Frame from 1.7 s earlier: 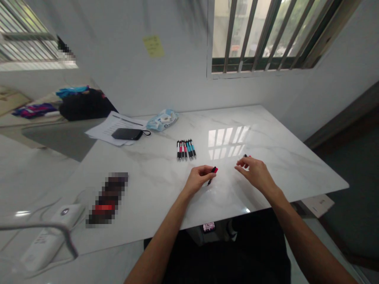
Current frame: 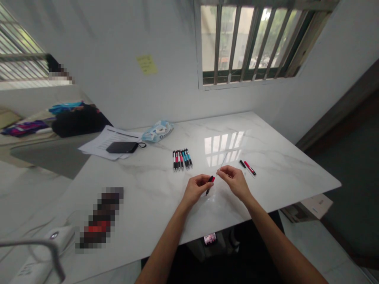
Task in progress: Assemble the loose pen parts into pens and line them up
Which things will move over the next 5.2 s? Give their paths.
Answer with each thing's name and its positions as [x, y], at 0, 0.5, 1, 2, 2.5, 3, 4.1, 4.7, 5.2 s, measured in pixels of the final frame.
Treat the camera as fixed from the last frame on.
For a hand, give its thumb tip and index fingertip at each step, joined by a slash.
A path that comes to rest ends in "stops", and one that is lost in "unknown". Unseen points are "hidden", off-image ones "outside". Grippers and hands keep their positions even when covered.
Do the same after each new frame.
red pen barrel: [211, 184] [209, 181] [209, 183] [211, 184] [210, 186] [189, 162] [189, 167] [194, 169] [195, 169]
black pen grip section: [211, 178] [207, 176] [205, 173] [208, 176] [207, 174] [217, 149] [209, 163] [207, 166] [206, 166]
thin pen refill: [217, 174] [207, 166] [206, 166] [210, 168] [210, 169] [199, 156] [199, 165] hidden hidden
left hand: [215, 184]/[214, 180] [212, 180]/[210, 178] [210, 177]/[209, 177] [213, 180]/[212, 178] [212, 179]/[211, 177] [193, 163]/[194, 161] [192, 168]/[195, 166] [197, 170]/[200, 168] [198, 171]/[200, 168]
right hand: [217, 172]/[218, 174] [232, 169]/[230, 165] [216, 157]/[213, 153] [210, 160]/[208, 153] [207, 180]/[205, 176] [215, 152]/[213, 149] [205, 165]/[205, 161] [203, 167]/[202, 164] [205, 169]/[202, 168]

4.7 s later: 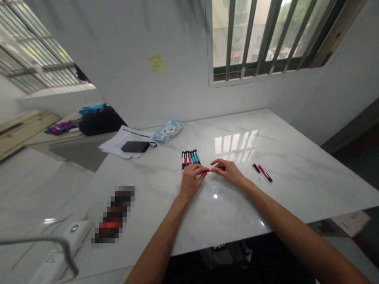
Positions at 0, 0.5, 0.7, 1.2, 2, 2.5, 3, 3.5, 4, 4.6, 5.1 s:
red pen barrel: [204, 171] [204, 171] [205, 172] [204, 172] [203, 172] [203, 172] [202, 174] [206, 171] [201, 171] [199, 157] [202, 158]
black pen grip section: [217, 168] [216, 169] [214, 170] [215, 169] [214, 169] [213, 169] [212, 171] [214, 170] [208, 171] [204, 163] [203, 166]
left hand: [207, 172]/[209, 170] [207, 173]/[209, 170] [207, 173]/[210, 171] [207, 172]/[209, 170] [208, 171]/[208, 169] [206, 172]/[208, 170] [207, 172]/[209, 170] [210, 171]/[211, 169] [202, 171]/[206, 165] [185, 162]/[181, 155] [186, 160]/[182, 153]
right hand: [213, 169]/[211, 166] [215, 171]/[212, 171] [215, 169]/[213, 172] [217, 171]/[215, 169] [216, 169]/[218, 171] [213, 170]/[214, 170] [214, 171]/[214, 168] [217, 164]/[221, 174] [211, 171]/[210, 173] [204, 164]/[203, 164] [248, 167]/[238, 158]

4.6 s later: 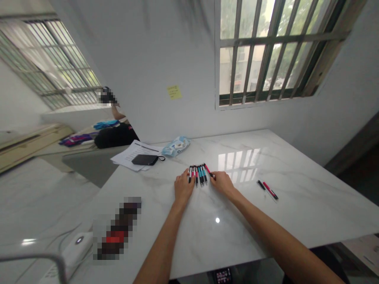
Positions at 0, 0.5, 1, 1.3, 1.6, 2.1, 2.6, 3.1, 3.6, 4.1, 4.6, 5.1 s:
black pen grip section: [261, 185] [261, 185] [261, 185] [263, 178] [258, 178] [236, 186] [228, 185] [219, 180] [220, 182] stops
left hand: [193, 175]/[189, 169] [194, 173]/[190, 166] [205, 179]/[208, 170] [213, 183]/[215, 176] [213, 183]/[217, 177] [228, 180]/[231, 179] [232, 184]/[230, 177] [221, 176]/[220, 170] [224, 180]/[224, 178] stops
right hand: [211, 178]/[210, 178] [254, 182]/[244, 173] [266, 187]/[254, 174] [264, 181]/[258, 172] [258, 181]/[254, 171] [236, 187]/[232, 174] [241, 183]/[237, 170] [256, 177]/[254, 176] [222, 174]/[223, 174] [223, 181]/[224, 177] stops

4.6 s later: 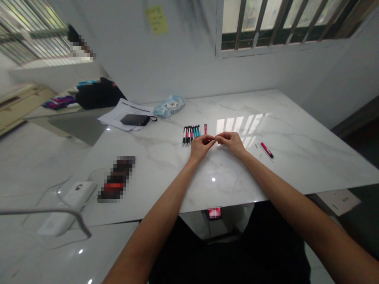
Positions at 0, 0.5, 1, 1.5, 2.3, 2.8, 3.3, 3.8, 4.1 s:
red pen barrel: [267, 150] [267, 150] [267, 150] [267, 150] [267, 150] [266, 148] [223, 147] [219, 144] [221, 148]
black pen grip section: [211, 140] [209, 140] [210, 140] [211, 139] [210, 133] [215, 135] [219, 138] [216, 136] [219, 138]
left hand: [217, 140]/[215, 139] [216, 140]/[213, 138] [217, 140]/[214, 138] [218, 140]/[214, 135] [215, 135]/[211, 128] [219, 138]/[216, 133] [222, 142]/[221, 138] [221, 140]/[219, 137] [223, 143]/[221, 140]
right hand: [215, 138]/[215, 139] [216, 139]/[214, 139] [215, 139]/[215, 141] [216, 135]/[219, 146] [253, 142]/[248, 134] [271, 156]/[260, 140] [224, 158]/[218, 134] [257, 153]/[258, 147] [258, 149]/[256, 149]

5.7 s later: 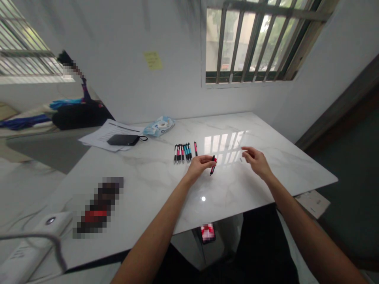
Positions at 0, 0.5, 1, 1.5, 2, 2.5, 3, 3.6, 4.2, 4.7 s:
black pen grip section: [213, 158] [214, 159] [211, 157] [208, 158] [210, 159] [211, 159] [210, 158] [209, 156] [211, 158] [217, 145]
thin pen refill: [244, 155] [221, 150] [214, 153] [211, 151] [214, 153] [215, 153] [214, 154] [212, 152] [215, 155] [216, 153]
right hand: [242, 152]/[240, 150] [217, 155]/[216, 154] [242, 160]/[242, 160] [218, 146]/[217, 142] [216, 145]/[216, 144] [216, 147]/[216, 144] [214, 153]/[212, 148] [212, 156]/[208, 154] [214, 159]/[210, 159] [218, 144]/[216, 146]

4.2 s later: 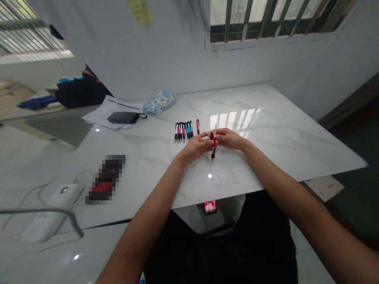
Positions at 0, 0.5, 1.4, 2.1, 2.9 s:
red pen barrel: [214, 149] [214, 148] [188, 131] [194, 135] [195, 135]
black pen grip section: [211, 136] [219, 122] [218, 124] [220, 123] [214, 126]
thin pen refill: [215, 133] [216, 131] hidden [202, 129] [204, 132]
left hand: [214, 142]/[212, 137] [215, 141]/[212, 137] [194, 128]/[195, 128] [198, 133]/[198, 135] [200, 134]/[200, 136]
right hand: [214, 137]/[211, 138] [220, 121]/[217, 123] [221, 123]/[221, 121] [224, 121]/[224, 118] [218, 126]/[219, 123]

